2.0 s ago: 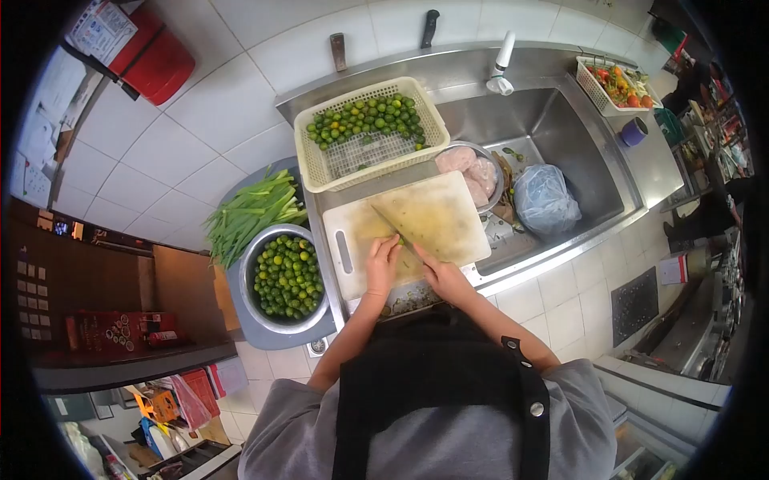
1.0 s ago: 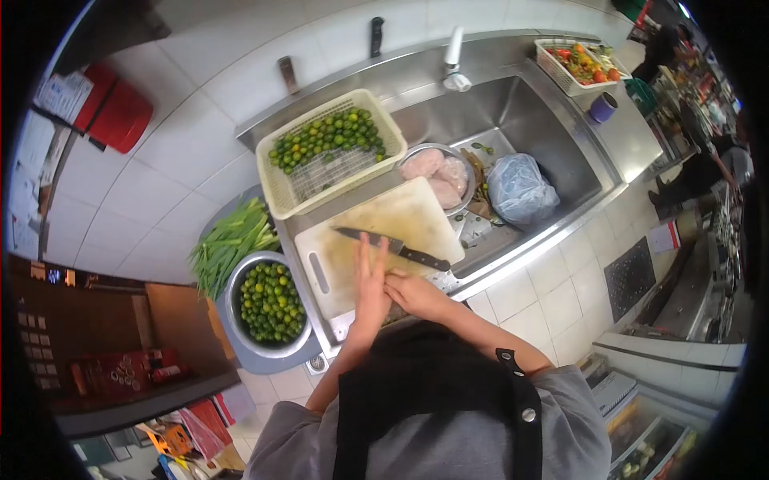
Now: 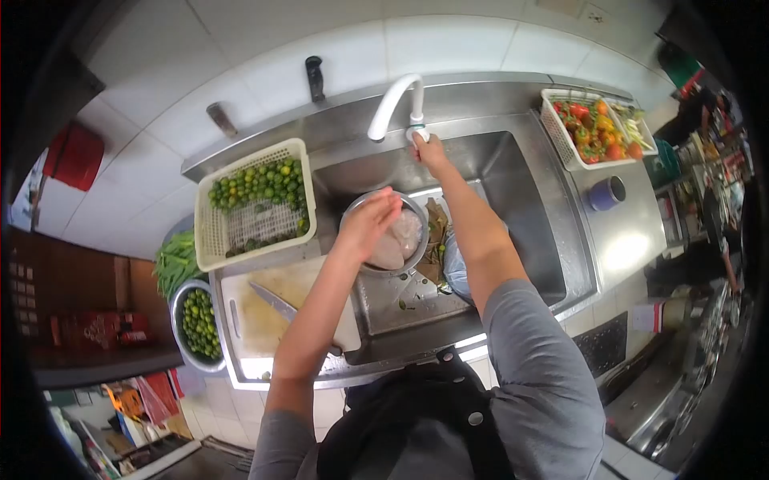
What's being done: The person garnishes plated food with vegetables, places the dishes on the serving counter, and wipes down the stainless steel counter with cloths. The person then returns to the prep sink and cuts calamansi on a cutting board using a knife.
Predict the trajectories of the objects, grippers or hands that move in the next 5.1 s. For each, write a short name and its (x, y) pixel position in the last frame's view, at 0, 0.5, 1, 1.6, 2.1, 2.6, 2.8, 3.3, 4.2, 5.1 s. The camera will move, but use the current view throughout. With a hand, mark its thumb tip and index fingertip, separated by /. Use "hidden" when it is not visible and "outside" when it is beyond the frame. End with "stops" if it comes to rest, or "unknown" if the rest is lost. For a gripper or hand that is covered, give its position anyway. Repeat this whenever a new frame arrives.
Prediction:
left hand: (384, 194)/(390, 188) (378, 167)/(378, 162) (368, 152)/(379, 159) (371, 142)/(387, 150) (450, 198)/(460, 203) (607, 324)/(602, 327) (630, 327)/(642, 316) (653, 297)/(656, 301) (660, 213)/(652, 218) (651, 148)/(648, 149)
right hand: (409, 129)/(415, 138) (393, 140)/(397, 129) (375, 161)/(367, 162) (411, 130)/(427, 124) (454, 211)/(444, 207) (599, 344)/(598, 342) (647, 323)/(636, 319) (620, 355)/(617, 357) (668, 246)/(665, 249) (709, 192)/(706, 193)

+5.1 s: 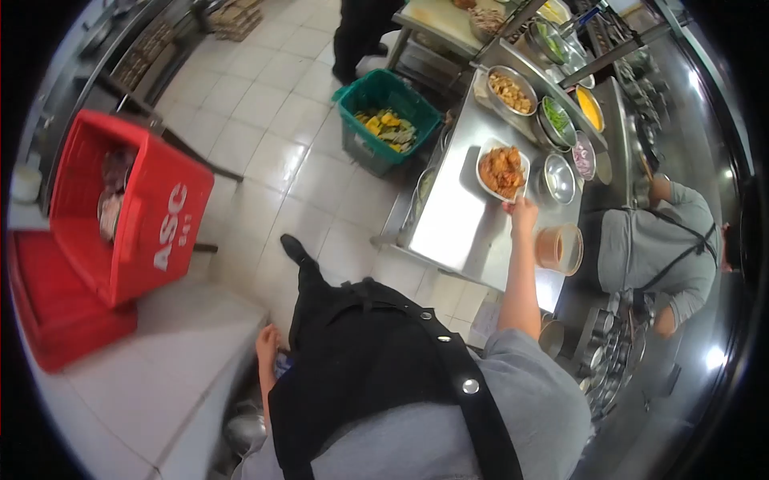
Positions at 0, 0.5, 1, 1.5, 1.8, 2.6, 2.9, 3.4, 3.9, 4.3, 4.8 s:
white square dish of glazed chicken: (502, 172) (349, 97) (244, 1) outside outside outside outside outside outside outside outside
left hand: (274, 326)/(275, 322) (266, 65)/(277, 69) outside/(223, 2) outside outside outside outside outside outside outside outside
right hand: (519, 192)/(511, 195) (375, 102)/(369, 111) outside outside outside outside outside outside outside outside outside

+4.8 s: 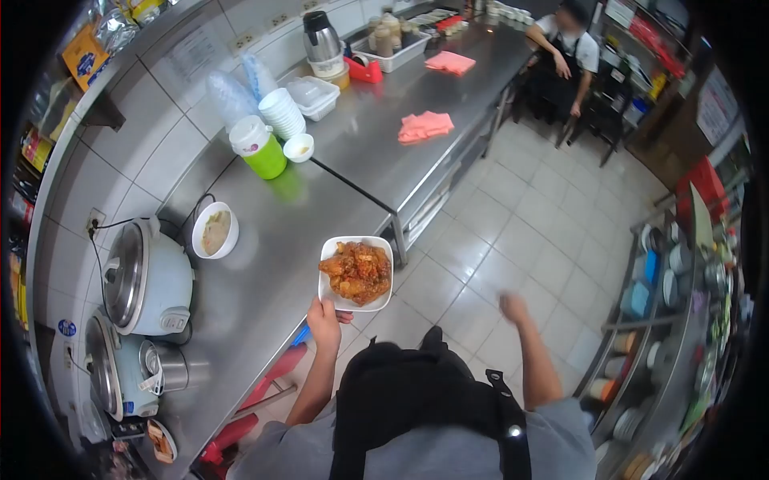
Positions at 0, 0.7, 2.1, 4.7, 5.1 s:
white square dish of glazed chicken: (356, 274) (370, 140) (374, 138) (366, 137) (366, 137)
crumpled pink cloth: (425, 126) (425, 135) (411, 103) hidden (408, 103)
left hand: (324, 293)/(336, 296) (345, 155)/(353, 163) (363, 154)/(366, 162) unknown
right hand: (500, 301)/(499, 301) (419, 121)/(416, 120) (401, 102)/(397, 94) unknown

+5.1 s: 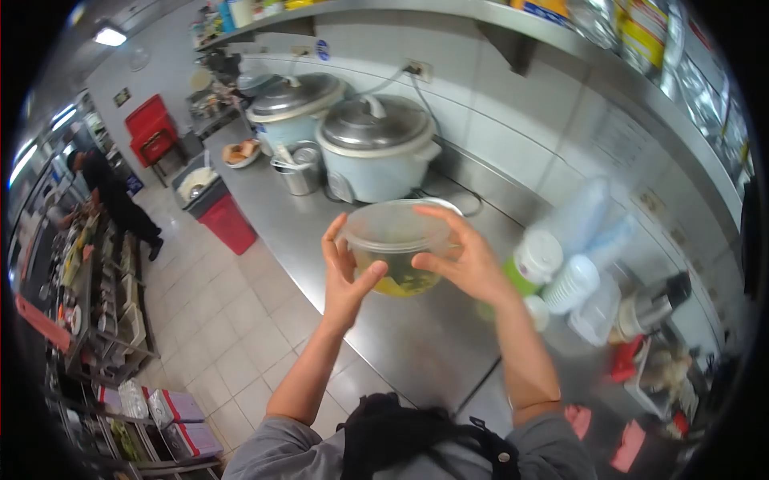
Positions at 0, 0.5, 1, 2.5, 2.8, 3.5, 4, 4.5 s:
clear plastic tub of green garnish: (398, 254) (473, 328) (445, 358) (497, 379) (505, 381) (493, 378) (503, 388) (502, 386)
round clear plastic lid: (399, 226) (483, 320) (512, 330) (501, 354) stops
left hand: (383, 262)/(341, 213) (433, 314)/(464, 302) (413, 349)/(441, 337) (473, 364)/(493, 357) (484, 362)/(505, 360) (470, 364)/(489, 357) (481, 370)/(502, 365) (482, 369)/(503, 367)
right hand: (416, 263)/(422, 210) (474, 357)/(494, 324) (530, 337)/(513, 335) (492, 385)/(498, 375) (530, 390)/(533, 384) (551, 402)/(548, 394) (503, 404)/(508, 388) (516, 399)/(518, 390)

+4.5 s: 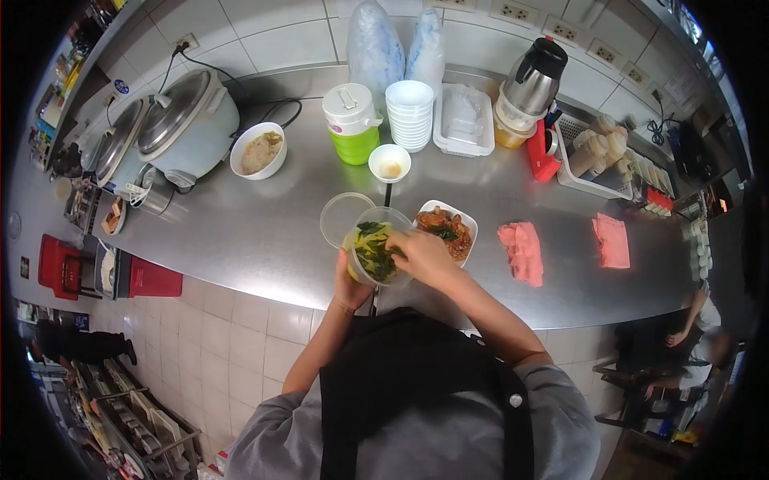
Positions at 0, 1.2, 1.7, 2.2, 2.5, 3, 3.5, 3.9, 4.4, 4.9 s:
clear plastic tub of green garnish: (380, 247) (356, 250) (371, 256) (367, 256) (361, 255) (358, 259) (370, 261) (360, 253) (314, 260) (291, 269)
round clear plastic lid: (347, 218) (347, 218) (347, 218) (347, 218) (347, 218) (347, 218) (347, 218) (347, 218) (347, 218) (349, 246)
left hand: (339, 243)/(370, 228) (309, 251)/(344, 232) (328, 252)/(359, 236) (323, 254)/(355, 238) (318, 255)/(350, 238) (309, 260)/(345, 242) (323, 258)/(358, 241) (315, 253)/(349, 237) (275, 270)/(301, 248) (259, 281)/(280, 258)
right hand: (399, 252)/(396, 241) (441, 230)/(439, 226) (387, 258)/(385, 251) (459, 225)/(457, 218) (463, 220)/(460, 213) (396, 244)/(394, 237) (381, 261)/(379, 254) (457, 227)/(454, 221) (375, 247)/(373, 242) (369, 232)/(370, 221)

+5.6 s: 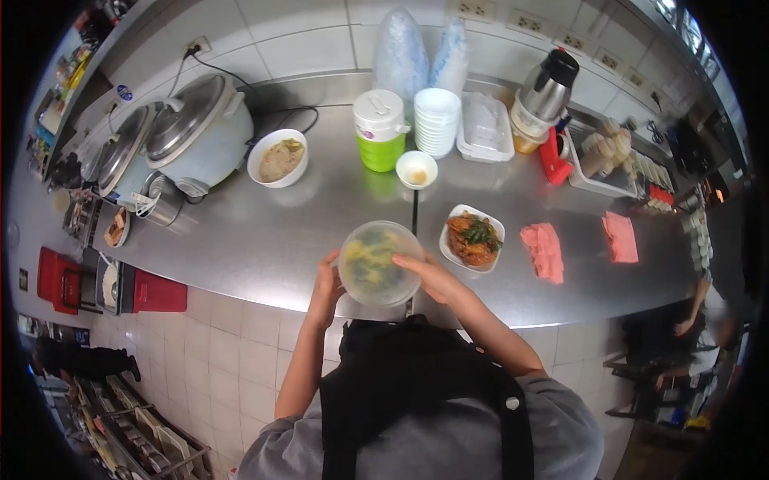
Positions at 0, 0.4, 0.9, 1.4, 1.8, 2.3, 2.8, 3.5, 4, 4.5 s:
white square dish of glazed chicken: (472, 239) (472, 239) (472, 239) (472, 239) (477, 239) (521, 292) (523, 293) (522, 290) (526, 283) (538, 293)
crumpled pink cloth: (542, 251) (542, 251) (542, 251) (542, 251) (542, 251) (542, 251) (541, 248) (565, 257) stops
clear plastic tub of green garnish: (379, 266) (296, 186) hidden hidden hidden hidden hidden hidden hidden hidden
round clear plastic lid: (382, 262) (301, 179) hidden hidden hidden hidden hidden hidden hidden hidden
left hand: (326, 259)/(346, 249) (251, 193)/(240, 169) unknown
right hand: (395, 254)/(390, 240) (380, 240)/(384, 195) (451, 242)/(451, 225) (533, 262)/(526, 263) (492, 261)/(486, 256) (533, 300)/(526, 292) (566, 259)/(568, 256) (547, 267)/(547, 264) (578, 253)/(580, 247) (546, 308)/(546, 299)

